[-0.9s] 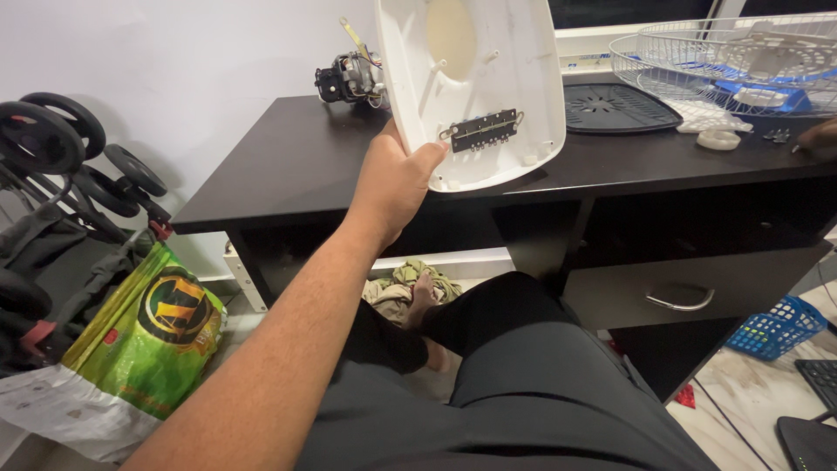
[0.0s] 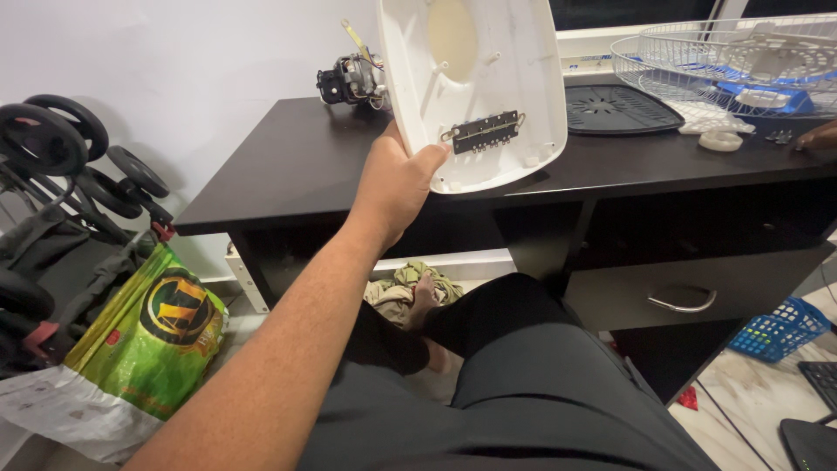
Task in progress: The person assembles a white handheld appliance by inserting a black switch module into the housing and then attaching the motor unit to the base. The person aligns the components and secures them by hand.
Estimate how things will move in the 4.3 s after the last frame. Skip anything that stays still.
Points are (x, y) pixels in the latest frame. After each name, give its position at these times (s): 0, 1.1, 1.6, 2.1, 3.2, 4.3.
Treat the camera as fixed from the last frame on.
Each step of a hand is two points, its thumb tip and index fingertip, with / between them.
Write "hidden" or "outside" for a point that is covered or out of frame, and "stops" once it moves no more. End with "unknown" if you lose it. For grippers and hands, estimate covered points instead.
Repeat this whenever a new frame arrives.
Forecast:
white plastic fan base housing: (472, 84) (468, 81) (462, 80) (420, 80) (403, 67) (408, 70)
black switch module with blue buttons: (484, 132) (481, 132) (474, 130) (420, 128) (402, 122) (407, 125)
left hand: (444, 146)/(438, 123) (442, 144)/(437, 121) (425, 141)/(428, 115) (374, 126)/(360, 95) (363, 140)/(367, 101) (367, 126)/(369, 110)
right hand: (795, 117)/(770, 121) (741, 112)/(715, 114) (703, 106)/(679, 106) (599, 94)/(577, 105) (434, 144)/(439, 111) (442, 143)/(448, 113)

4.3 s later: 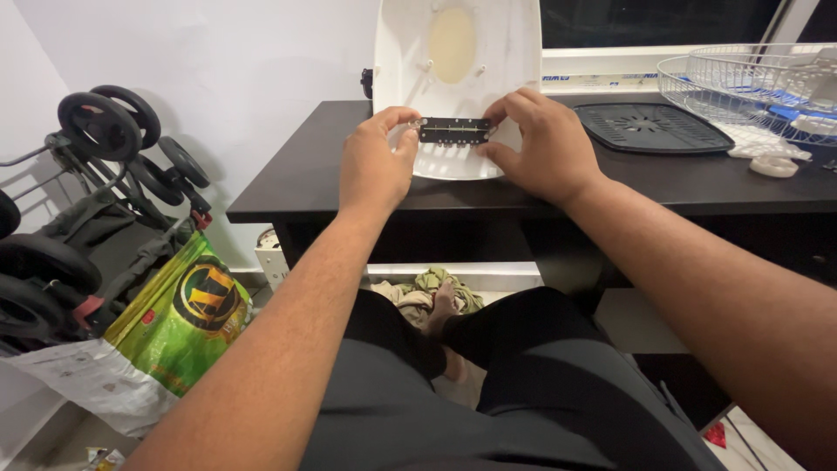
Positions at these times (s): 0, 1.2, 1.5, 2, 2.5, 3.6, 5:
white plastic fan base housing: (458, 79) (455, 73) (454, 72) (452, 71) (437, 72) (356, 75) (309, 61)
black switch module with blue buttons: (454, 131) (519, 114) (582, 82) (592, 102) (603, 95) (622, 127) (622, 127)
metal fan motor with wires: (368, 82) (368, 82) (368, 82) (368, 82) hidden hidden (430, 70)
left hand: (413, 130)/(415, 115) (413, 138)/(414, 119) (412, 143)/(413, 122) (413, 140)/(411, 119) (388, 132)/(393, 125) (327, 121)/(271, 103) (318, 141)/(306, 113)
right hand: (485, 151)/(493, 122) (551, 84)/(560, 93) (636, 64)/(627, 81) (626, 81)/(615, 106) (632, 86)/(637, 106) (488, 126)/(505, 126) (510, 116)/(527, 120)

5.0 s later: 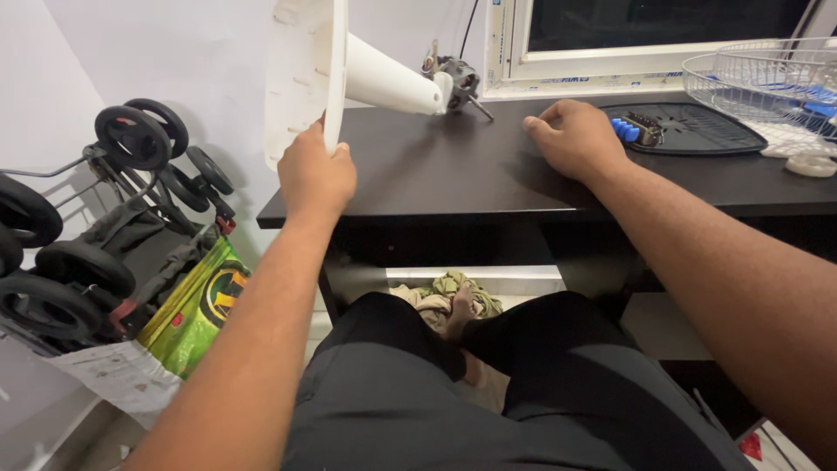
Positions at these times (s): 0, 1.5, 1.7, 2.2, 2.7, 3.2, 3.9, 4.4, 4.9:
white plastic fan base housing: (333, 72) (362, 73) (372, 73) (365, 74) (356, 67) (353, 84) (347, 83) (348, 95) (361, 74)
metal fan motor with wires: (454, 84) (554, 111) (559, 112) (556, 113) (554, 113) (557, 109) (548, 118) (547, 121) (556, 114)
left hand: (341, 149)/(329, 122) (445, 106)/(443, 123) (449, 97)/(455, 110) (450, 89)/(453, 99) (452, 103)/(457, 107) (460, 100)/(464, 114) (447, 86)/(461, 100) (451, 101)/(453, 109) (458, 111)/(472, 109)
right hand: (530, 123)/(547, 125) (554, 145)/(557, 156) (555, 145)/(557, 158) (558, 144)/(561, 154) (556, 146)/(562, 155) (555, 138)/(560, 146) (560, 131)/(564, 134) (570, 129)/(571, 136) (599, 89)/(592, 93)

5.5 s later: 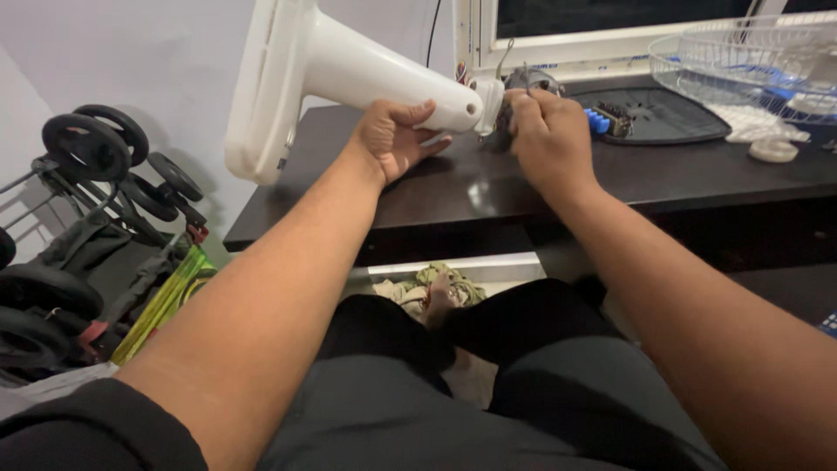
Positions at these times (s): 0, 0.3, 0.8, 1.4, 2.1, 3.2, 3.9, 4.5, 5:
metal fan motor with wires: (528, 94) (532, 89) (530, 87) (535, 84) (532, 87) (534, 87) (524, 78) (519, 80) (533, 83)
metal pivot bolt: hidden hidden (472, 111) (480, 108) (480, 112) (479, 111) (480, 112) (479, 111) (491, 117)
right hand: (521, 96)/(507, 114) (491, 100)/(478, 113) (494, 108)/(499, 108) (498, 105)/(484, 107) (493, 115)/(491, 126) (482, 118)/(489, 120) (489, 118)/(498, 119) (494, 124)/(504, 118) (501, 113)/(486, 135)

